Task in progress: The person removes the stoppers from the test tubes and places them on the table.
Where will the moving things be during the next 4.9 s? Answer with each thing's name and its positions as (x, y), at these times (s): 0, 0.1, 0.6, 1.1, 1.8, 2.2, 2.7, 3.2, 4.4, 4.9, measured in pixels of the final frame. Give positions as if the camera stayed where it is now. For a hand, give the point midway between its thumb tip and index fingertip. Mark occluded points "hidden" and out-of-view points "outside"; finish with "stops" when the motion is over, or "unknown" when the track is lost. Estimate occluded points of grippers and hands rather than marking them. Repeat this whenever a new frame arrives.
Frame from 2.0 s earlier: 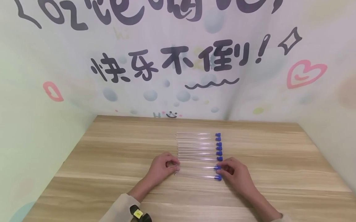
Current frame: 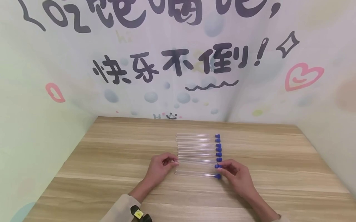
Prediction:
right hand: (218, 168) (218, 168) (219, 166) (220, 166) (222, 167) (222, 167) (222, 166) (222, 167) (226, 161) (223, 169)

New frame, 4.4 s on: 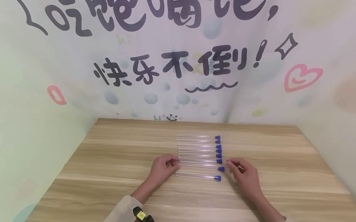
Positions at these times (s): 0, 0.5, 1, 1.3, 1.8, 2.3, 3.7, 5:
left hand: (179, 164) (178, 166) (179, 173) (179, 176) (179, 176) (180, 174) stops
right hand: (226, 162) (223, 170) (219, 178) (217, 181) (217, 179) (218, 178) (217, 181) (219, 176)

